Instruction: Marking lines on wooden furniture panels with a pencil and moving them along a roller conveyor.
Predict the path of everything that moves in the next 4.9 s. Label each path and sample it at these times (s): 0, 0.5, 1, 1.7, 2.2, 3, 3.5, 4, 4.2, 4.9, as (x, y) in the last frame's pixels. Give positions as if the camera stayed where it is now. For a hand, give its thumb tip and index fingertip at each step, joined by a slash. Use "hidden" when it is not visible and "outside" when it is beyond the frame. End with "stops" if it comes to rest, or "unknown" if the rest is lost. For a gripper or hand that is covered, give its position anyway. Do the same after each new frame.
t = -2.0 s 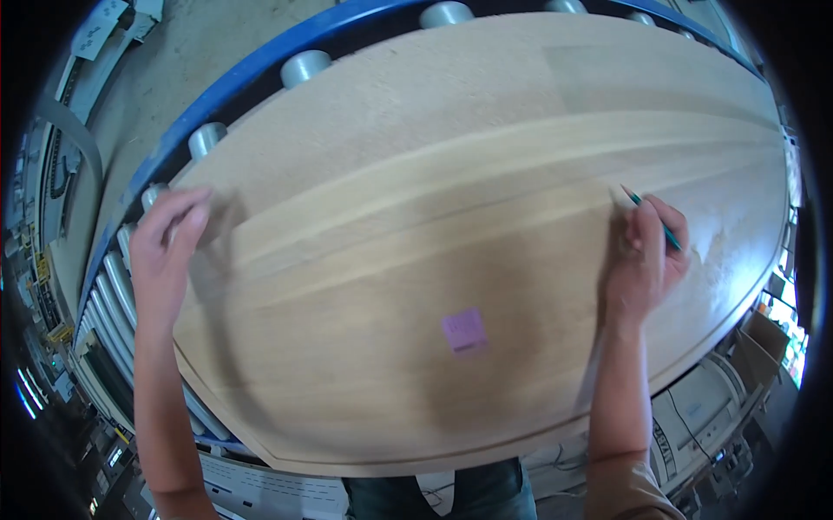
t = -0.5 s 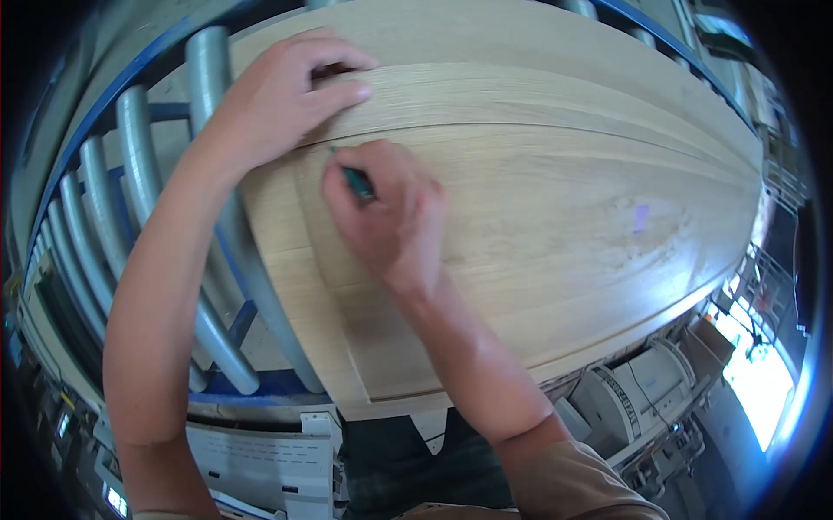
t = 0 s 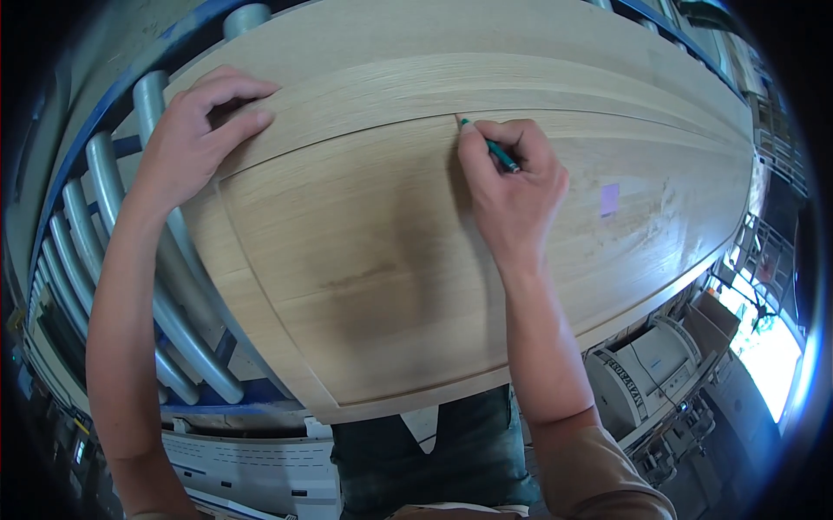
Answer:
green pencil: (492, 147) (619, 146) (651, 142) (647, 330) (609, 379) hidden hidden hidden hidden hidden
left hand: (265, 114)/(269, 96) (240, 126)/(245, 107) (213, 142)/(217, 120) (213, 275)/(179, 229) (394, 467)/(373, 448) (392, 464)/(388, 459) (480, 436)/(476, 427) (582, 397)/(572, 397) (645, 372)/(638, 365) (652, 338)/(646, 334)
right hand: (469, 129)/(477, 135) (603, 128)/(603, 133) (644, 129)/(641, 131) (644, 333)/(642, 324) (608, 379)/(608, 377) (563, 445)/(562, 442) (586, 437)/(584, 436) (631, 413)/(631, 405) (645, 399)/(646, 396) (658, 368)/(654, 366)

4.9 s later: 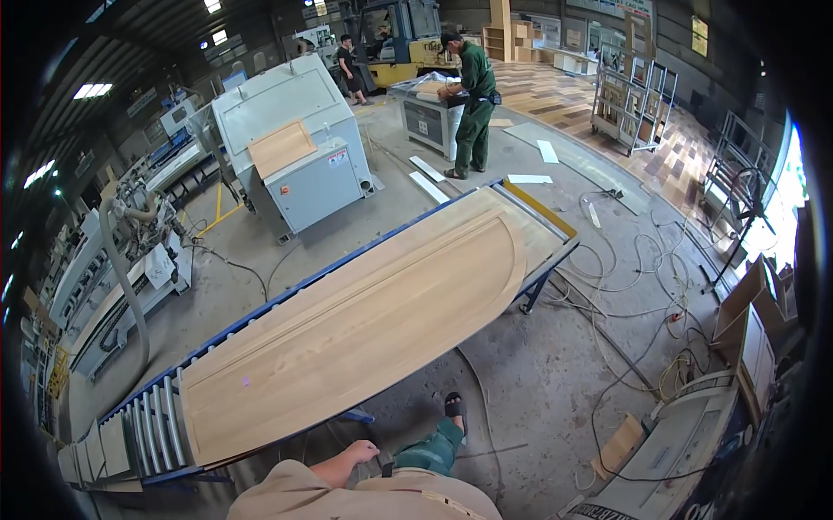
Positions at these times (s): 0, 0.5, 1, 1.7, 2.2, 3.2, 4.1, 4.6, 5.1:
left hand: (380, 451)/(379, 452) (440, 333)/(439, 338) (568, 211)/(570, 206) (536, 235)/(533, 240) (480, 341)/(474, 350) (534, 301)/(526, 313) (522, 247)/(520, 257) (607, 302)/(607, 305) (614, 387)/(609, 388)
right hand: (525, 483)/(525, 484) (580, 329)/(577, 329) (570, 218)/(567, 215) (545, 245)/(541, 245) (536, 277)/(537, 282) (566, 292)/(566, 298) (610, 270)/(602, 275) (569, 242)/(567, 254) (574, 271)/(573, 280)

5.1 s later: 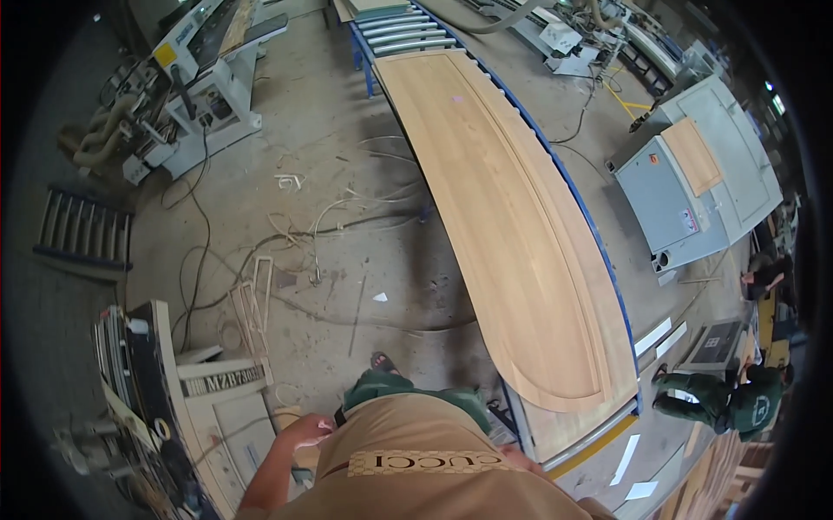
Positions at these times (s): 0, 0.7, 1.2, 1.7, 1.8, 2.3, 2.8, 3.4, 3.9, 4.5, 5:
left hand: (333, 430)/(337, 426) (324, 220)/(323, 219) (300, 225)/(303, 231) (270, 106)/(271, 109) (274, 81)/(275, 84) (302, 54)/(305, 57) (275, 63)/(276, 65) (281, 3)/(282, 5) (293, 7)/(292, 10) (278, 3)/(278, 5) outside
right hand: (495, 459)/(486, 453) (465, 307)/(463, 311) (449, 88)/(447, 93) (393, 134)/(396, 140) (392, 124)/(392, 130) (370, 85)/(370, 88) (363, 25)/(365, 28) (353, 9)/(354, 11) outside outside outside

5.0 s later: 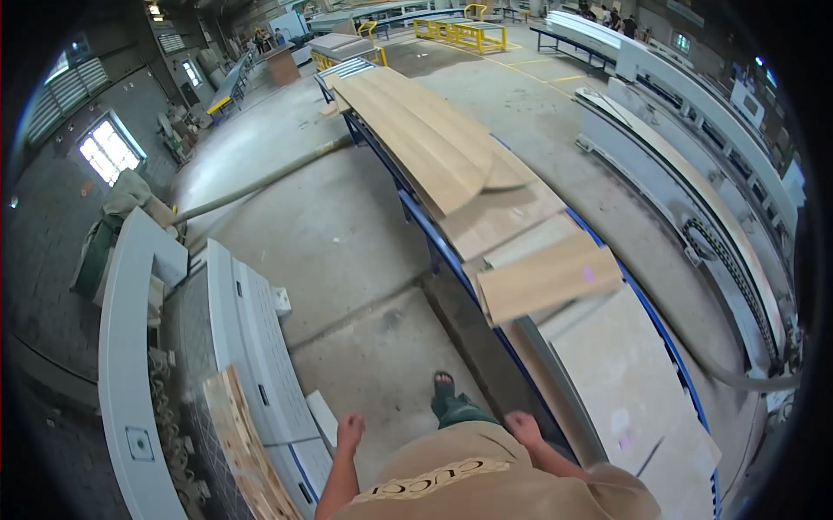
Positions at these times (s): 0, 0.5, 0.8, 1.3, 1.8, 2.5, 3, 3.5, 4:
long plain wooden panel with curved end and purple sticker: (410, 133) (410, 133) (410, 133) (410, 133) (410, 133) (386, 116) (377, 125) (375, 131) (375, 121)
left hand: (361, 421)/(362, 422) (310, 345)/(309, 350) (281, 243)/(282, 246) (321, 150)/(322, 153) (340, 130)/(340, 135) (360, 116)/(365, 124) (353, 123)/(358, 132) stops
right hand: (507, 418)/(507, 419) (385, 196)/(388, 199) (412, 265)/(414, 274) (396, 162)/(399, 169) (421, 113)/(426, 117) (436, 110)/(445, 109) (430, 115)/(441, 114) (428, 120)/(440, 117) (426, 114)/(437, 118)

